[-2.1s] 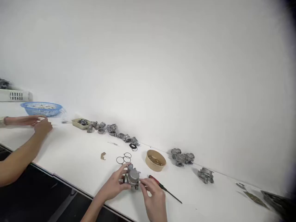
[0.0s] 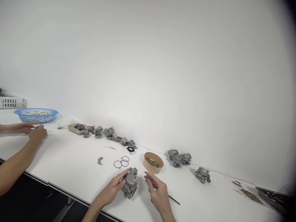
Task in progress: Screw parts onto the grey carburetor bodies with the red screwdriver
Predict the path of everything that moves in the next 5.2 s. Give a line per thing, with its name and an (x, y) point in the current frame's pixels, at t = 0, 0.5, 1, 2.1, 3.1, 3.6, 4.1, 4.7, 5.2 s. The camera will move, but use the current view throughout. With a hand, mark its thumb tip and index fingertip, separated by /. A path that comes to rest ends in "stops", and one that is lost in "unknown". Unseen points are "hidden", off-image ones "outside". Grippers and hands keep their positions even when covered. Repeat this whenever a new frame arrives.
red-handled screwdriver: (170, 197) (156, 170) (151, 159) (154, 161) (163, 165) (162, 168) (159, 167) stops
left hand: (126, 179)/(130, 168) (126, 179)/(129, 169) (127, 179)/(130, 168) (127, 178)/(131, 168) (137, 188)/(136, 174) stops
right hand: (149, 178)/(145, 173) (156, 171)/(151, 160) (149, 155)/(151, 143) (148, 157)/(150, 145) (148, 160)/(147, 150) (148, 158)/(147, 150) (149, 156)/(146, 148) (147, 158)/(143, 149) (148, 159)/(144, 148)

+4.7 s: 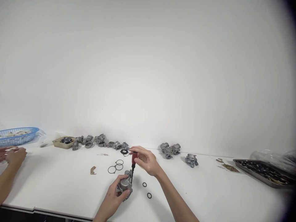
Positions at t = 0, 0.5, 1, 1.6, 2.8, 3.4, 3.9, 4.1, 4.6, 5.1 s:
right hand: (133, 158)/(129, 151) (134, 158)/(130, 149) (134, 159)/(131, 145) (133, 159)/(135, 146) (134, 158)/(131, 147) (135, 157)/(132, 151) (135, 157)/(132, 151) (134, 159)/(131, 152) (135, 159)/(132, 152) (135, 157)/(133, 150)

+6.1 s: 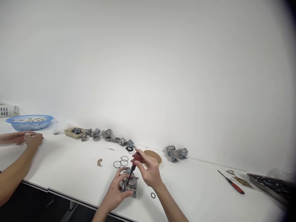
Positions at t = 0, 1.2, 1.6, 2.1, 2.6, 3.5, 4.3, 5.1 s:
right hand: (136, 161)/(134, 149) (130, 159)/(125, 150) (130, 164)/(127, 152) (131, 162)/(129, 150) (131, 165)/(128, 153) (132, 164)/(129, 151) (133, 165)/(128, 153) (136, 166)/(132, 153)

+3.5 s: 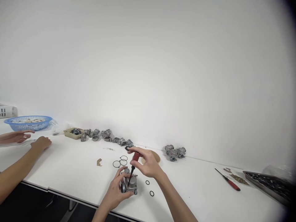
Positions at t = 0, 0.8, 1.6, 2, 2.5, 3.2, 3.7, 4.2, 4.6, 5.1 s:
red-handled screwdriver: (133, 167) (133, 169) (134, 169) (134, 167) (134, 168) (133, 167) (133, 167) (134, 167) (133, 169) (151, 171)
right hand: (132, 162)/(129, 150) (132, 163)/(127, 151) (135, 164)/(131, 152) (133, 159)/(130, 148) (133, 160)/(133, 152) (136, 160)/(132, 152) (135, 159)/(133, 153) (134, 162)/(131, 154) (134, 164)/(132, 155) (144, 167)/(139, 165)

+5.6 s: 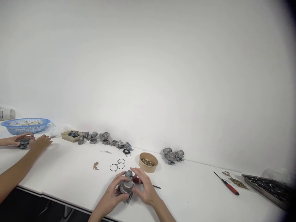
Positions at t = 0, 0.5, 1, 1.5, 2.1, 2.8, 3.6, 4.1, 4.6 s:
grey carburetor body with cover: (126, 186) (130, 187) (145, 180) (189, 166) (186, 166) (188, 166) (191, 168) (193, 169) (193, 169)
left hand: (128, 194)/(129, 182) (127, 195)/(122, 169) (126, 189)/(124, 173) (127, 190)/(128, 178) (127, 193)/(129, 183) (127, 192)/(129, 186) (127, 192)/(129, 188) stops
right hand: (132, 188)/(130, 169) (135, 196)/(129, 183) (148, 187)/(146, 177) (187, 164)/(188, 160) (184, 166)/(188, 162) (184, 168)/(189, 162) (189, 169)/(194, 168) (195, 171)/(196, 169) unknown

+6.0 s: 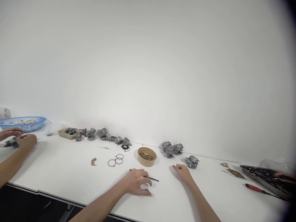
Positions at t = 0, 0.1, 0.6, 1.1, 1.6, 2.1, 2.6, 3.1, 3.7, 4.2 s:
red-handled screwdriver: (148, 178) (148, 178) (148, 178) (148, 178) (148, 178) (148, 178) (148, 178) (148, 178) (142, 172) (147, 172)
black rubber O-ring: hidden hidden (145, 187) (133, 159) (133, 162) (134, 161) (135, 162) (136, 161) hidden hidden
open grey carburetor body: (12, 144) (12, 144) (12, 144) (12, 144) (12, 144) (12, 144) (12, 144) (12, 144) (12, 144) (78, 174)
left hand: (150, 192)/(150, 184) (150, 194)/(148, 186) (144, 188)/(150, 191) (133, 159)/(134, 158) (134, 161)/(135, 161) (134, 162)/(137, 162) (135, 162)/(138, 163) (134, 162)/(137, 161) (87, 189)/(90, 185) (83, 175)/(79, 166)
right hand: (173, 164)/(181, 169) (173, 164)/(180, 169) (154, 152)/(159, 159) (141, 158)/(140, 158) (138, 160)/(138, 161) (135, 163)/(136, 162) (137, 162)/(136, 162) (138, 164)/(137, 164) (136, 175)/(132, 173) (141, 175)/(137, 172)

